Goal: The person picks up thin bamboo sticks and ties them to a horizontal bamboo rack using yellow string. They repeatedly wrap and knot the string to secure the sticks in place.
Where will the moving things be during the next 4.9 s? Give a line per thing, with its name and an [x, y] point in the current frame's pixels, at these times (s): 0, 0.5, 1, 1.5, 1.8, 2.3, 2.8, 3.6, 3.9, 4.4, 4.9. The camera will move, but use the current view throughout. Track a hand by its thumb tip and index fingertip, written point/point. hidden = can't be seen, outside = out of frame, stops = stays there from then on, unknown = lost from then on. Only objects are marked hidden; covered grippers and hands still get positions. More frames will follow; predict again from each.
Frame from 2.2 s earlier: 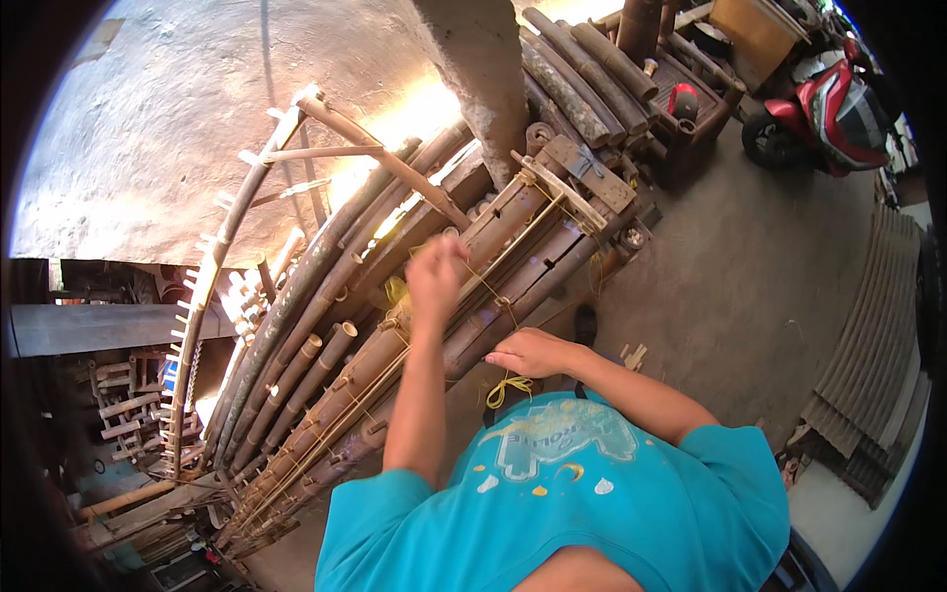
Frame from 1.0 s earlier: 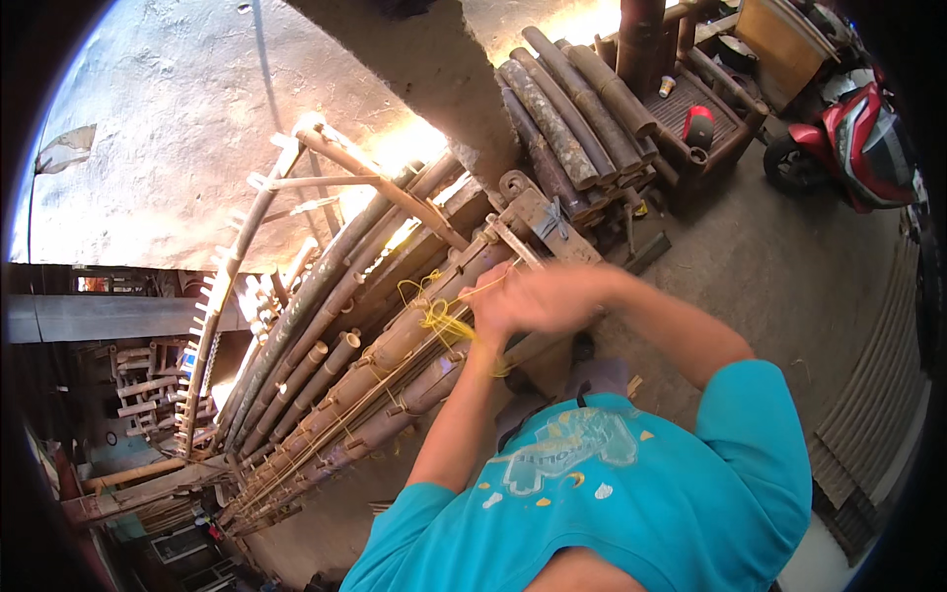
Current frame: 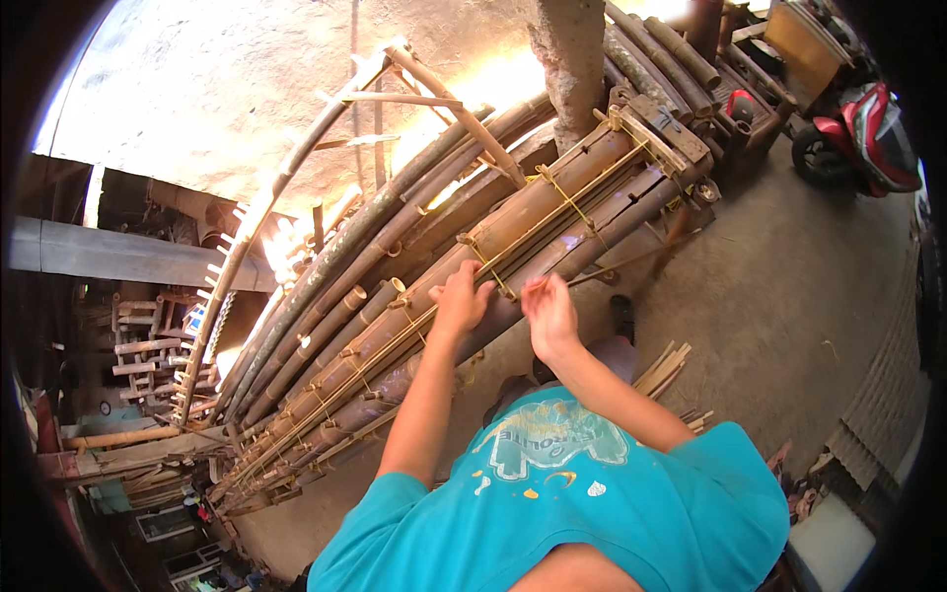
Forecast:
thin bamboo strip: [402, 337] [402, 337] [402, 337] [402, 337] [402, 337] [402, 337] [402, 337] [476, 267] [478, 270] [567, 198] [465, 283]
yellow string: [493, 274] [452, 274] [485, 265] [495, 257] stops
yellow string: [414, 323] [414, 323] [414, 323] [414, 323] [352, 349] [424, 331] [425, 323] hidden hidden hidden hidden
left hand: [498, 278]/[486, 264] [486, 263]/[489, 260] [451, 201]/[450, 203] [428, 318]/[424, 307] [417, 311]/[418, 304] [407, 284]/[417, 285] [462, 213]/[456, 200] [553, 212]/[548, 207] [557, 216]/[554, 212] [559, 221]/[556, 215] [567, 223]/[564, 210]
right hand: [539, 279]/[524, 283] [452, 260]/[456, 272] [506, 345]/[517, 346] [430, 358]/[426, 356] [377, 311]/[385, 304] [430, 385]/[449, 392] [418, 379]/[432, 385] [570, 273]/[563, 272] [566, 252]/[555, 244] [614, 207]/[604, 198] [602, 178]/[591, 185]

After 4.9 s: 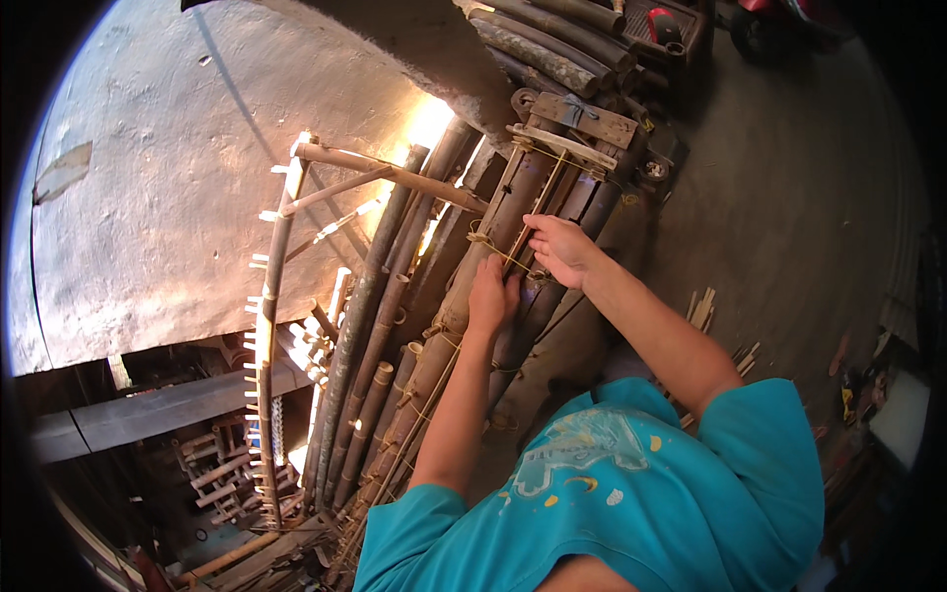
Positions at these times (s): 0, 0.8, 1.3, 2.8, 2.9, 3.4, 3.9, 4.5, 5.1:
thin bamboo strip: [444, 377] [458, 367] [463, 364] [414, 438] stops
yellow string: hidden hidden hidden [421, 441] [421, 441] [364, 444] [414, 431] [395, 468] hidden
left hand: [515, 273]/[506, 262] [510, 290]/[500, 279] [518, 273]/[509, 266] [412, 452]/[403, 441] [415, 447]/[404, 439] [403, 446]/[408, 438] [365, 400]/[374, 397] [397, 469]/[392, 460] [368, 467]/[375, 461]
right hand: [525, 218]/[522, 222] [539, 234]/[528, 232] [536, 250]/[522, 241] [449, 474]/[448, 477] [442, 459]/[437, 463] [361, 460]/[375, 462] [441, 500]/[452, 494] [354, 500]/[361, 504] [410, 519]/[426, 517]

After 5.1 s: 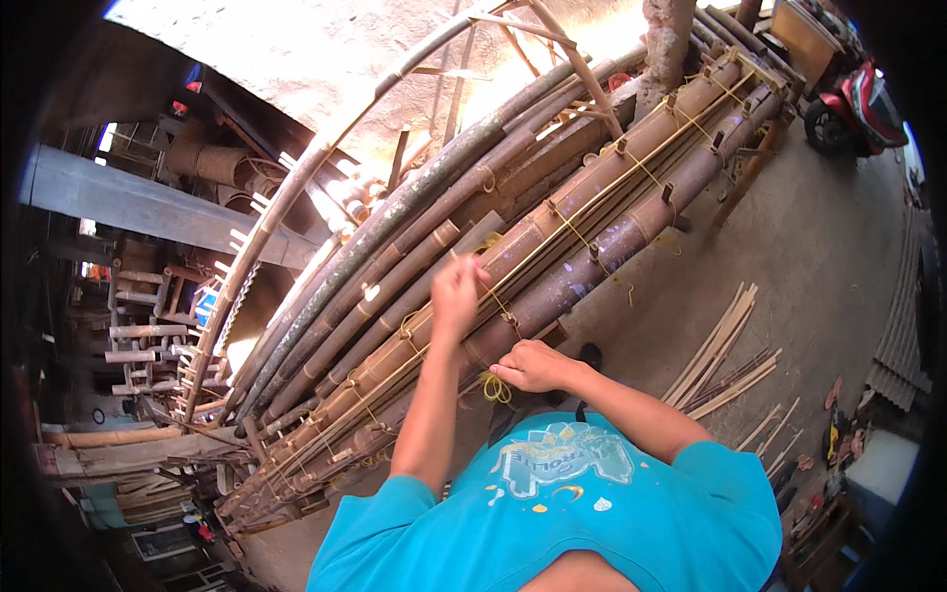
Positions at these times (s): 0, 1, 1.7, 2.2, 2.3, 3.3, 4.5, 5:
yellow string: hidden [436, 360] [428, 365] [382, 405] [386, 401] [326, 399] hidden hidden
yellow string: hidden hidden hidden hidden hidden hidden [282, 456] [333, 454]
left hand: [467, 261]/[477, 260] [430, 357]/[425, 351] [410, 340]/[416, 339] [371, 328]/[373, 326] [361, 381]/[361, 376] [363, 396]/[371, 391] [337, 432]/[339, 420] [325, 428]/[331, 425]
right hand: [498, 372]/[517, 378] [474, 379]/[465, 385] [433, 427]/[453, 428] [414, 456]/[410, 448] [407, 435]/[402, 432] [310, 391]/[332, 397] [285, 453]/[298, 446] [339, 492]/[355, 489]

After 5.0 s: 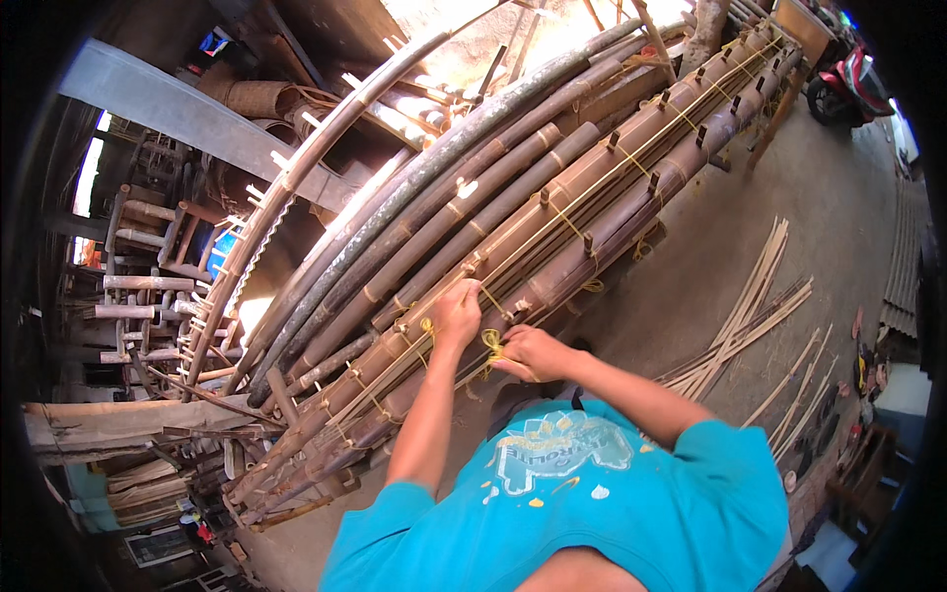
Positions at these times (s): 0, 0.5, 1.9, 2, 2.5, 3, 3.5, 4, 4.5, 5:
yellow string: [488, 311] [488, 289] [488, 289] hidden hidden hidden hidden hidden hidden hidden
yellow string: hidden hidden hidden [381, 396] [307, 374] [376, 391] [390, 374] [390, 374] [390, 374] hidden
yellow string: hidden hidden hidden hidden hidden hidden [350, 412] [337, 400] [343, 415] [436, 401]
left hand: [474, 276]/[476, 278] [426, 242]/[420, 238] [393, 279]/[391, 275] [372, 300]/[368, 290] [378, 378]/[378, 373] [356, 359]/[366, 359] [323, 367]/[326, 361] [348, 412]/[347, 404] [343, 409]/[347, 407] [333, 343]/[333, 338]
right hand: [498, 369]/[516, 366] [536, 336]/[522, 333] [434, 421]/[436, 412] [417, 438]/[414, 426] [318, 364]/[329, 361] [386, 444]/[405, 447] [371, 465]/[368, 454] [292, 406]/[304, 395] [354, 470]/[372, 471] [559, 476]/[540, 490]

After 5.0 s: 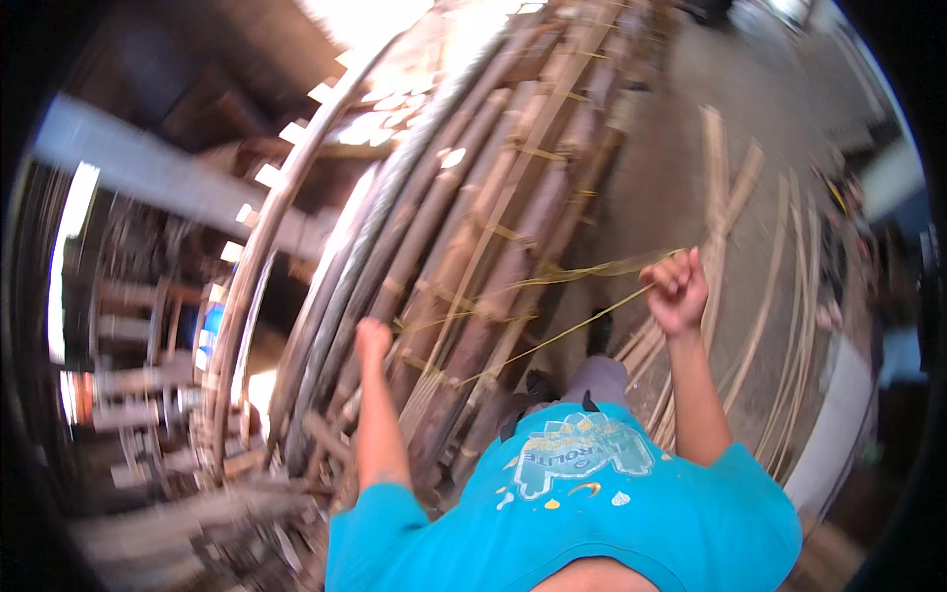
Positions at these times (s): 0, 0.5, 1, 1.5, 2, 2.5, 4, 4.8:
thin bamboo strip: hidden hidden [710, 280] [724, 236] [750, 80] [649, 23] outside outside
left hand: [382, 322]/[380, 321] [635, 200]/[630, 195] [692, 314]/[689, 308] [701, 314]/[694, 314] [692, 177]/[683, 176] [614, 123]/[621, 141] outside outside
right hand: [692, 259]/[686, 289] [626, 288]/[621, 296] [710, 278]/[711, 280] [722, 239]/[722, 240] [740, 96]/[741, 92] [640, 32]/[637, 31] [710, 36]/[707, 40] outside

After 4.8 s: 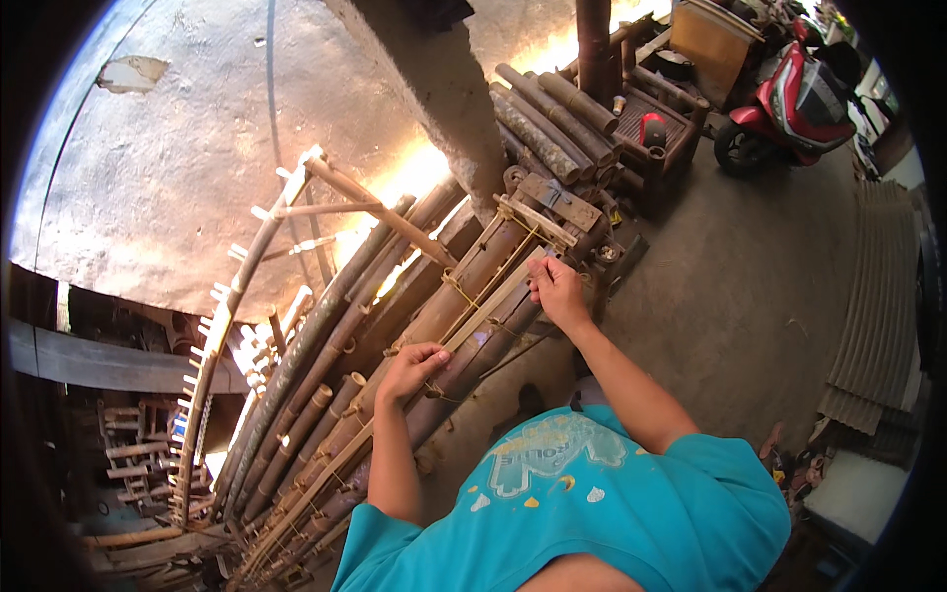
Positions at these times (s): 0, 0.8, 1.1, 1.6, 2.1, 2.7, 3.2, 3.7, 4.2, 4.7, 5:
thin bamboo strip: [397, 400] [389, 406] [394, 400] [401, 391] [392, 398] [435, 353] stops
yellow string: [468, 299] [468, 299] [468, 299] [468, 299] [425, 310] [472, 311] [474, 300] stops
yellow string: [533, 232] [533, 232] [533, 232] [533, 232] [533, 232] [533, 232] [571, 201] [548, 254] [527, 228] [511, 240] [511, 240]
yellow string: hidden hidden hidden [413, 368] hidden hidden hidden hidden hidden [446, 370] [385, 366]
left hand: [445, 353]/[450, 360] [452, 341]/[453, 347] [456, 328]/[453, 322] [472, 316]/[470, 307] [471, 311]/[473, 311] [430, 264]/[430, 271] [529, 250]/[523, 249] [527, 241]/[524, 244] [469, 207]/[461, 210] [427, 375]/[417, 369] [421, 365]/[425, 362]
right hand: [530, 264]/[528, 278] [494, 343]/[493, 351] [520, 377]/[520, 368] [525, 314]/[514, 318] [417, 288]/[435, 298] [518, 377]/[531, 378] [558, 244]/[545, 253] [554, 274]/[571, 278] [558, 308]/[566, 307] [445, 378]/[437, 387] [374, 334]/[389, 336]

